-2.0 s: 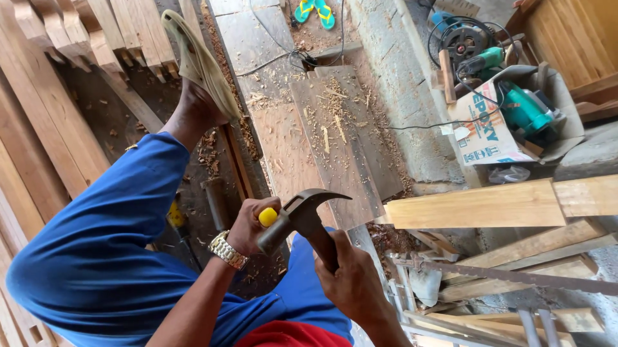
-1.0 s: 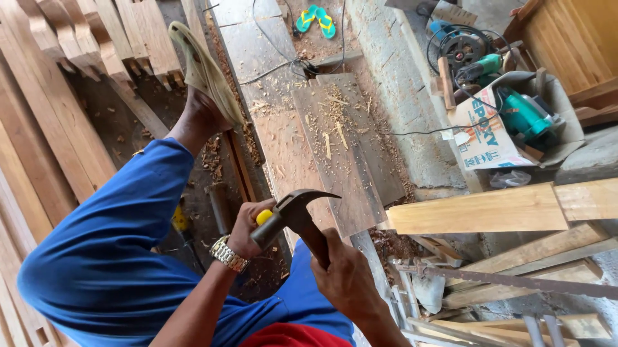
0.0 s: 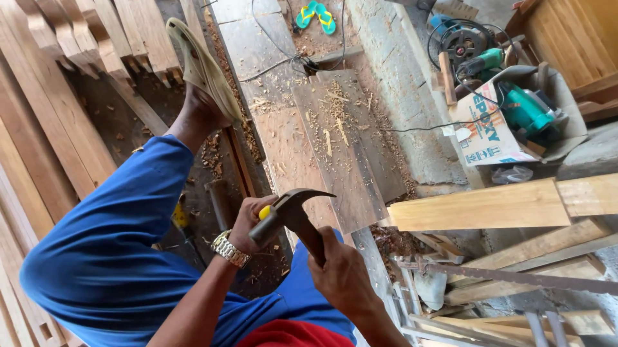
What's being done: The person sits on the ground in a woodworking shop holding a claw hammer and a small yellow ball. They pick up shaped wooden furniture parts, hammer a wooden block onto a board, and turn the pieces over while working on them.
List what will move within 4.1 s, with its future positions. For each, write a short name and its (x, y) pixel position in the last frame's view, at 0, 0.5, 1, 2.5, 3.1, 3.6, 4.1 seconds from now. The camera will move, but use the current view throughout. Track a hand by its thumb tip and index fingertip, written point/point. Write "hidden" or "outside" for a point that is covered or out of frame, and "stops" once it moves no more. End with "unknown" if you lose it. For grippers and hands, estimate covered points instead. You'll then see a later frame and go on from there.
claw hammer: (296, 221) (282, 234) (286, 233) (311, 237) (286, 225) (305, 204) (317, 222)
chisel with round-ended yellow handle: (265, 213) (260, 213) (256, 213) (259, 228) (256, 216) (263, 202) (252, 206)
left hand: (286, 222)/(278, 214) (286, 233)/(278, 229) (279, 210)/(270, 214) (284, 222)/(270, 221) (275, 216)/(268, 213) (277, 210)/(268, 210) (267, 185)/(262, 199)
right hand: (311, 255)/(319, 238) (304, 262)/(308, 245) (307, 260)/(313, 244) (310, 259)/(321, 247) (303, 249)/(310, 231) (311, 236)/(322, 223) (316, 248)/(329, 235)

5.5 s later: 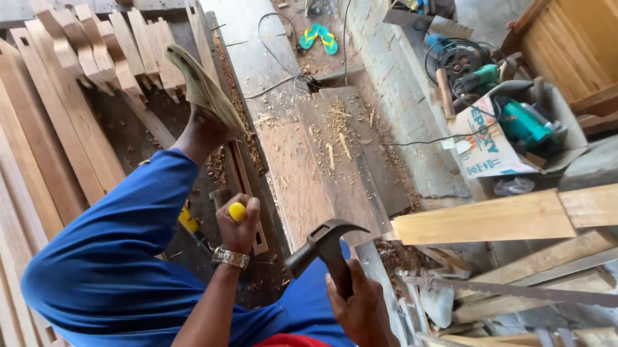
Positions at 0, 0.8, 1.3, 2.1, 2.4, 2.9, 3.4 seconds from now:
claw hammer: (331, 254) (321, 236) (327, 236) (306, 153) (268, 183) (266, 193) (296, 178)
chisel with round-ended yellow handle: (237, 212) (262, 186) (250, 193) (251, 195) (255, 197) (261, 225) (256, 183)
left hand: (254, 188)/(251, 202) (272, 182)/(267, 195) (267, 183)/(261, 197) (267, 186)/(260, 195) (269, 185)/(264, 178) (276, 210)/(270, 215) (265, 171)/(263, 181)
right hand: (329, 273)/(341, 264) (317, 263)/(332, 256) (318, 259)/(331, 251) (295, 186)/(316, 142) (294, 206)/(284, 166) (294, 218)/(279, 174) (309, 210)/(308, 163)

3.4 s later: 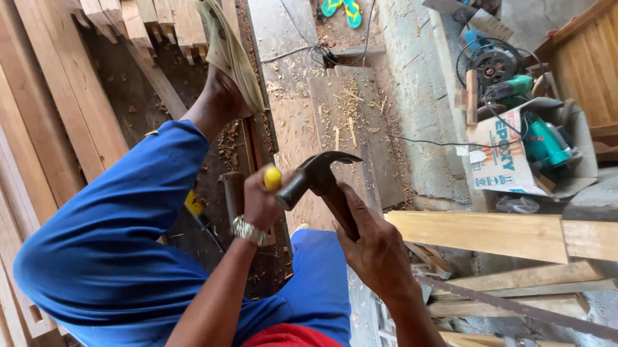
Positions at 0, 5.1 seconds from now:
claw hammer: (328, 191) (260, 271)
left hand: (284, 168)/(280, 177) (63, 193)/(147, 157)
right hand: (337, 228)/(346, 179) (281, 279)/(283, 272)

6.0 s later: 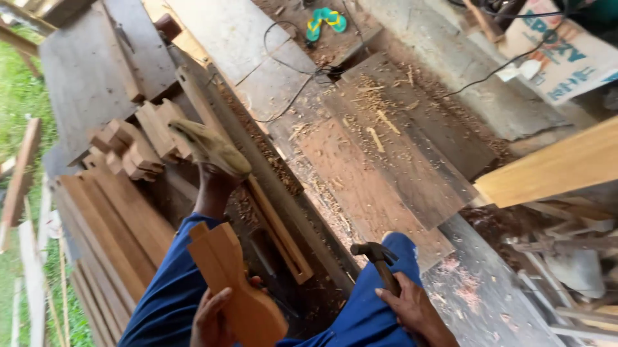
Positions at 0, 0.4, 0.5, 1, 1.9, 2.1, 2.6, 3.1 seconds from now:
claw hammer: (380, 266) (392, 261) (392, 261) (395, 265) (441, 200) (427, 203) (326, 214) (286, 203)
curved wooden piece with tenons: (235, 284) (220, 282) (226, 277) (262, 275) (334, 266) (332, 263) (318, 259) (279, 268)
left hand: (227, 293)/(241, 270) (214, 288)/(215, 260) (216, 285)/(213, 257) (248, 278)/(254, 262) (321, 274)/(336, 266) (319, 273)/(335, 264) (306, 271)/(323, 258) (309, 294)/(284, 271)
right hand: (378, 290)/(388, 280) (383, 281)/(393, 282) (385, 281)/(394, 283) (383, 299)/(394, 291) (431, 242)/(446, 226) (421, 242)/(434, 223) (336, 258)/(338, 239) (306, 248)/(306, 230)

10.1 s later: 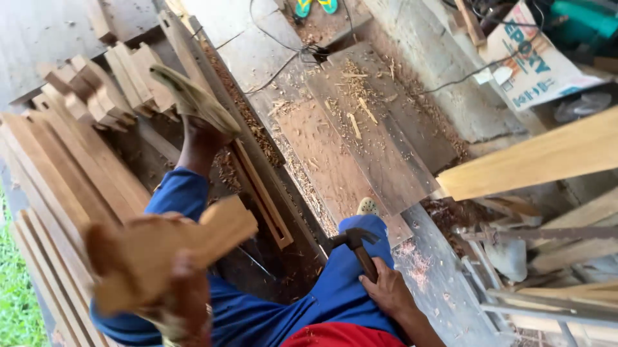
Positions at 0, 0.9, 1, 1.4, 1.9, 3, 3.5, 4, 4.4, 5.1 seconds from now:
curved wooden piece with tenons: (172, 253) (162, 243) (164, 240) (177, 237) (184, 233) (210, 225) (187, 245) (178, 243) (45, 225) (107, 210)
left hand: (182, 275)/(123, 251) (179, 238)/(118, 216) (185, 236)/(125, 213) (203, 233)/(150, 212) (207, 229)/(154, 208) (202, 215)/(175, 190) (114, 250)/(146, 201) (99, 256)/(130, 207) outside (59, 230)/(56, 221)
right hand: (362, 277)/(371, 265) (359, 272)/(372, 271) (360, 271)/(373, 270) (362, 271)/(376, 265) (357, 267)/(372, 267) (355, 264)/(368, 266) (356, 266)/(369, 266) (360, 269)/(374, 270) (360, 268)/(373, 270) (366, 266)/(381, 261)

